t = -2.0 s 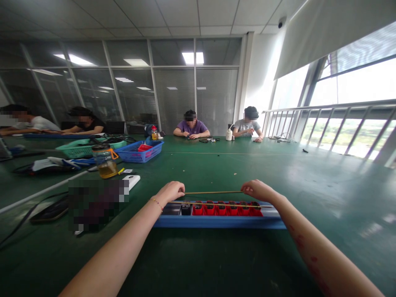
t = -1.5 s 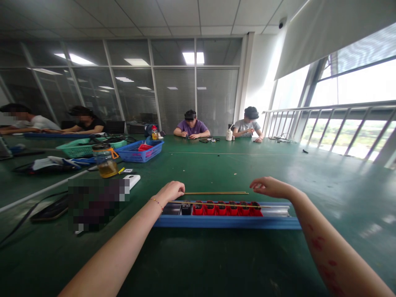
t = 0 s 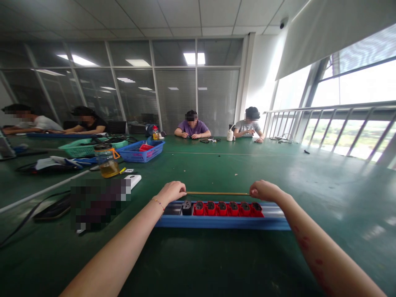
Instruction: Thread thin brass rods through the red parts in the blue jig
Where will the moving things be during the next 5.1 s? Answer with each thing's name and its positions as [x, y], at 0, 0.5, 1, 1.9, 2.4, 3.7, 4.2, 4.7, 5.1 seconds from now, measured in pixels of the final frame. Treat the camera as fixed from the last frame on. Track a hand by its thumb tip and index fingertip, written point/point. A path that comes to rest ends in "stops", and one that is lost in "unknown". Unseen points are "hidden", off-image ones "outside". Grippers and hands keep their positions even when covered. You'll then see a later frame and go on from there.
thin brass rod: [217, 194] [218, 194] [217, 194] [217, 191] [221, 182] [219, 203] [219, 202] [219, 195] [215, 180]
thin brass rod: [218, 194] [218, 194] [217, 194] [217, 191] [221, 182] [219, 203] stops
thin brass rod: [218, 194] [218, 194] [217, 194] [216, 191] [221, 183] [219, 204] stops
left hand: [186, 193]/[185, 193] [183, 193]/[185, 193] [182, 193]/[185, 194] [188, 187]/[187, 190] [188, 179]/[187, 183] [187, 203]/[183, 204] [183, 199]/[183, 202] [185, 186]/[183, 188] [174, 170]/[173, 170]
right hand: [256, 195]/[252, 198] [256, 194]/[252, 196] [253, 195]/[247, 197] [245, 197]/[243, 195] [257, 185]/[257, 192] [258, 207]/[261, 207] stops

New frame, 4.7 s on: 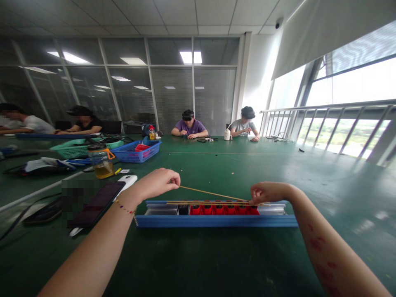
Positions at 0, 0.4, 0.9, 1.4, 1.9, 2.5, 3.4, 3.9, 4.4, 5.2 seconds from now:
thin brass rod: [214, 194] [211, 179] [212, 192] [214, 194] [214, 194] [213, 193] [214, 195] [214, 194] [213, 194] [213, 186]
thin brass rod: [212, 202] [212, 202] [214, 201] [217, 195] [224, 191] [214, 193] [215, 195] [215, 195] [212, 194] [212, 185]
thin brass rod: [212, 204] [212, 204] [212, 204] [212, 204] [212, 204] [212, 204] [212, 202] [224, 189] [212, 194] [212, 186]
left hand: [180, 186]/[179, 188] [169, 170]/[168, 170] [180, 189]/[181, 188] [182, 194]/[184, 195] [183, 193]/[183, 195] [183, 195]/[183, 195] [182, 194]/[182, 195] [182, 194]/[183, 195] [183, 196]/[182, 195] [180, 187]/[182, 191]
right hand: [252, 203]/[256, 202] [254, 203]/[258, 203] [259, 202]/[258, 204] [255, 187]/[251, 191] [265, 180]/[262, 184] [245, 190]/[239, 191] [251, 201]/[253, 202] [263, 185]/[259, 188] [238, 193]/[237, 195] [243, 187]/[240, 190]

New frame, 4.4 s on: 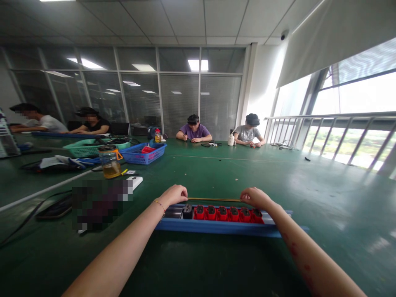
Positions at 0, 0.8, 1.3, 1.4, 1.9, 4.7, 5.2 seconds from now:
thin brass rod: [217, 200] [217, 191] [221, 206] [221, 206] [221, 208] [217, 212] [217, 212]
thin brass rod: [217, 200] [217, 191] [222, 207] stops
thin brass rod: [217, 200] [217, 191] [222, 211] [222, 211] [222, 210] [221, 207] [221, 207]
left hand: [188, 200]/[187, 199] [186, 191]/[187, 194] [175, 207]/[186, 204] [175, 206]/[186, 204] [178, 205]/[183, 206] unknown
right hand: [243, 200]/[241, 202] [248, 194]/[245, 197] [266, 211]/[252, 198] [266, 210]/[253, 199] [264, 209]/[255, 205] unknown

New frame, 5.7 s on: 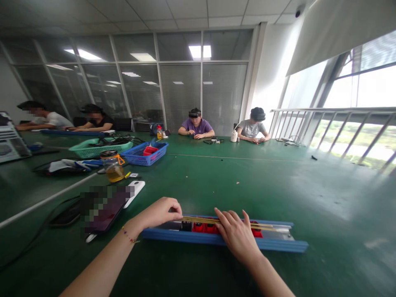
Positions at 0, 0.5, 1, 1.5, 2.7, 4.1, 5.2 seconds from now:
thin brass rod: [217, 219] [214, 193] [220, 213] [217, 207] [214, 208] stops
thin brass rod: [220, 222] [220, 222] [220, 222] [220, 222] [220, 206] [215, 211] [211, 209]
thin brass rod: [221, 224] [221, 224] [221, 224] [221, 224] [221, 224] [218, 225] [211, 210]
left hand: [183, 215]/[181, 219] [181, 194]/[180, 194] [188, 207]/[187, 209] [187, 206]/[186, 208] [182, 195]/[180, 197] [182, 221]/[182, 226] [186, 207]/[186, 208]
right hand: [220, 223]/[215, 209] [223, 230]/[220, 208] [222, 235]/[218, 216] [222, 235]/[218, 216] [222, 233]/[220, 210] [222, 235]/[214, 218] [238, 212]/[237, 214]

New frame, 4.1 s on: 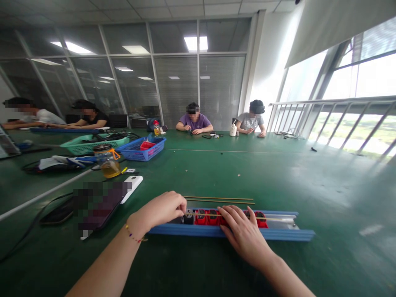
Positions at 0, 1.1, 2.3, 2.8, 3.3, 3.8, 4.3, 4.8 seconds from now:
thin brass rod: [217, 198] [213, 199] [213, 185] [223, 204] [225, 208] [223, 210] stops
thin brass rod: [218, 201] [213, 200] [213, 185] [223, 206] [225, 210] [224, 212] stops
thin brass rod: [222, 216] [212, 201] [213, 185] [222, 208] [224, 212] [223, 213] stops
left hand: [183, 213]/[183, 218] [186, 199]/[187, 200] [187, 184]/[189, 184] [189, 197]/[189, 197] [191, 203]/[190, 206] [191, 206]/[189, 210] stops
right hand: [226, 226]/[217, 209] [241, 202]/[240, 205] [245, 189]/[238, 190] [264, 199]/[262, 208] [264, 203]/[270, 213] [260, 205]/[266, 215] stops

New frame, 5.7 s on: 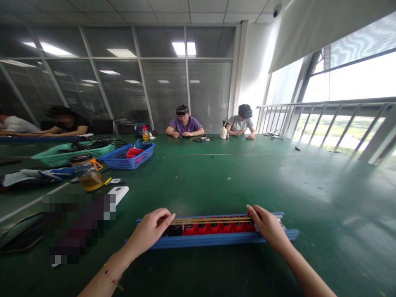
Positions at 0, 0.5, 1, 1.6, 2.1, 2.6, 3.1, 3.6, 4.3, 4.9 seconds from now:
thin brass rod: [210, 217] [208, 215] [200, 193] [204, 201] [205, 201] [207, 204] [208, 203] [207, 203] [207, 202] [199, 203]
thin brass rod: [210, 219] [209, 220] [207, 220] [207, 219] [228, 199] [208, 202] [209, 201] [207, 201] [206, 201] [198, 202]
thin brass rod: [210, 221] [206, 223] [206, 223] [206, 223] [206, 223] [206, 223] [206, 223] [204, 223] [208, 199] [200, 203]
left hand: [174, 217]/[173, 224] [168, 214]/[169, 216] [164, 195]/[163, 198] [170, 204]/[171, 206] [170, 203]/[173, 205] [173, 205]/[174, 205] [172, 204]/[174, 206] [172, 204]/[174, 205] [171, 204]/[173, 205] [175, 206]/[173, 205]
right hand: [249, 209]/[251, 219] [249, 210]/[249, 217] [255, 215]/[254, 217] [256, 213]/[258, 220] [268, 191]/[269, 197] [241, 202]/[239, 201] [247, 201]/[243, 202] [239, 221]/[236, 222] [240, 203]/[242, 205] [224, 200]/[224, 201]

